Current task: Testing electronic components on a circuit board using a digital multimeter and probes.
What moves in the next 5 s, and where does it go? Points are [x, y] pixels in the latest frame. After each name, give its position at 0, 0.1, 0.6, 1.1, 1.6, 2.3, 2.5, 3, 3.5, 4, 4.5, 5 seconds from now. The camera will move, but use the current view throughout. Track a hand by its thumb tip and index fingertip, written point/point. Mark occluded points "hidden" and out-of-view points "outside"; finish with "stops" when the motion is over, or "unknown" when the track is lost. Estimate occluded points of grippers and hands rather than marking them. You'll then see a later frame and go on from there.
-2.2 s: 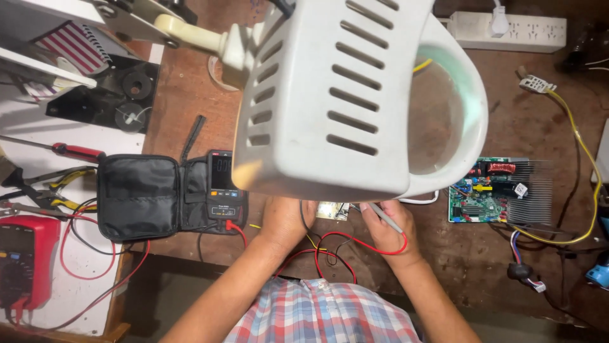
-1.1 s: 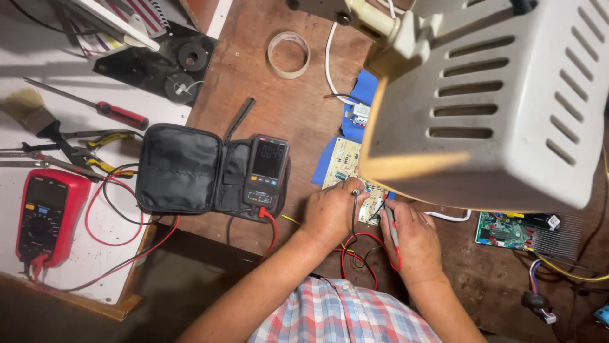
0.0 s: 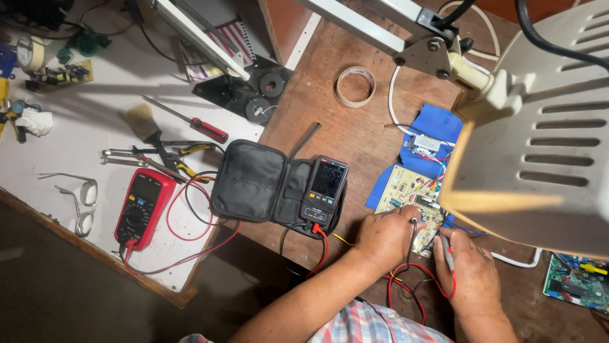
grey test probe with red lead: [447, 251] [447, 249] [450, 254] [451, 254] [447, 244] [449, 236] [448, 235] [451, 236] [454, 236] [461, 250] [463, 258] [463, 257]
right hand: [436, 244]/[443, 233] [437, 244]/[443, 234] [438, 244]/[443, 235] [438, 245]/[443, 234] [438, 240]/[443, 231] [439, 233]/[441, 226] [439, 233]/[442, 225] [441, 231]/[444, 232] [442, 231]/[444, 237] [446, 241]/[453, 251] [448, 245]/[449, 236] [447, 241]/[447, 234]

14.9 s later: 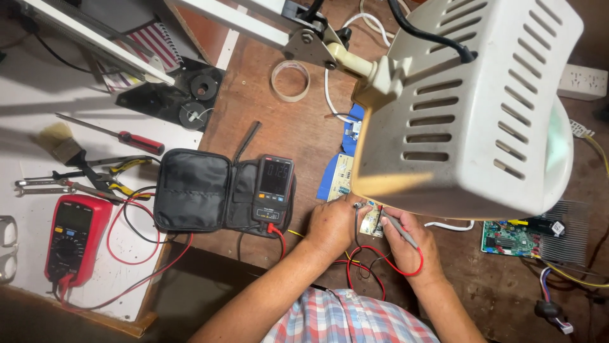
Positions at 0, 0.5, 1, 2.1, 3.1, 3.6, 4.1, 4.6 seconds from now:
grey test probe with red lead: [401, 230] [401, 232] [401, 229] [410, 237] [418, 225] hidden hidden hidden
left hand: [369, 208]/[360, 201] [370, 208]/[359, 203] [369, 208]/[360, 200] [366, 208]/[349, 209] [367, 213]/[353, 224] [352, 215]/[347, 219] [367, 209]/[360, 203] [366, 210]/[359, 204]
right hand: [385, 222]/[384, 213] [384, 222]/[383, 213] [384, 221]/[383, 214] [391, 228]/[389, 218] [385, 205]/[387, 195] [405, 194]/[403, 186] [396, 192]/[389, 185] [392, 201]/[385, 193]

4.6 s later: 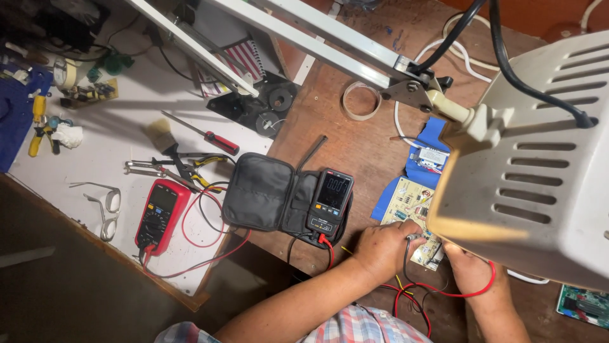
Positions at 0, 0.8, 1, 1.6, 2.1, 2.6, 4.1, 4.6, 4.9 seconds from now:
grey test probe with red lead: hidden hidden [465, 263] [458, 260] [456, 252] [455, 252] [453, 252] [470, 273] [503, 320]
right hand: [453, 237]/[446, 227] [451, 240]/[448, 232] [446, 242]/[443, 233] [445, 246]/[441, 233] [441, 242]/[436, 242] [438, 240]/[434, 237] [437, 241]/[437, 254] [449, 264]/[449, 249] [482, 309]/[480, 291]

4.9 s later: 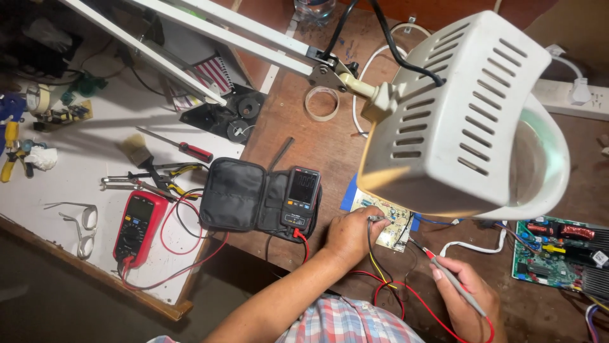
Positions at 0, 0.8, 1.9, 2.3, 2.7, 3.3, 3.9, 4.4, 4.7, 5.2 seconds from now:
grey test probe with red lead: [456, 283] [460, 316] [426, 294] [427, 280] [427, 276] stops
grey test probe with black lead: [374, 218] [311, 273] [323, 253] [322, 256] [323, 254] [326, 250] stops
left hand: [388, 223]/[381, 218] [323, 271]/[329, 264] [335, 262]/[337, 248] [331, 264]/[334, 252] [332, 263]/[334, 251] [335, 261]/[337, 246] [334, 257]/[337, 246] stops
right hand: [438, 275]/[436, 261] [444, 303]/[436, 287] [414, 284]/[429, 270] [419, 270]/[425, 258] [417, 267]/[425, 256] [416, 267]/[420, 254] stops

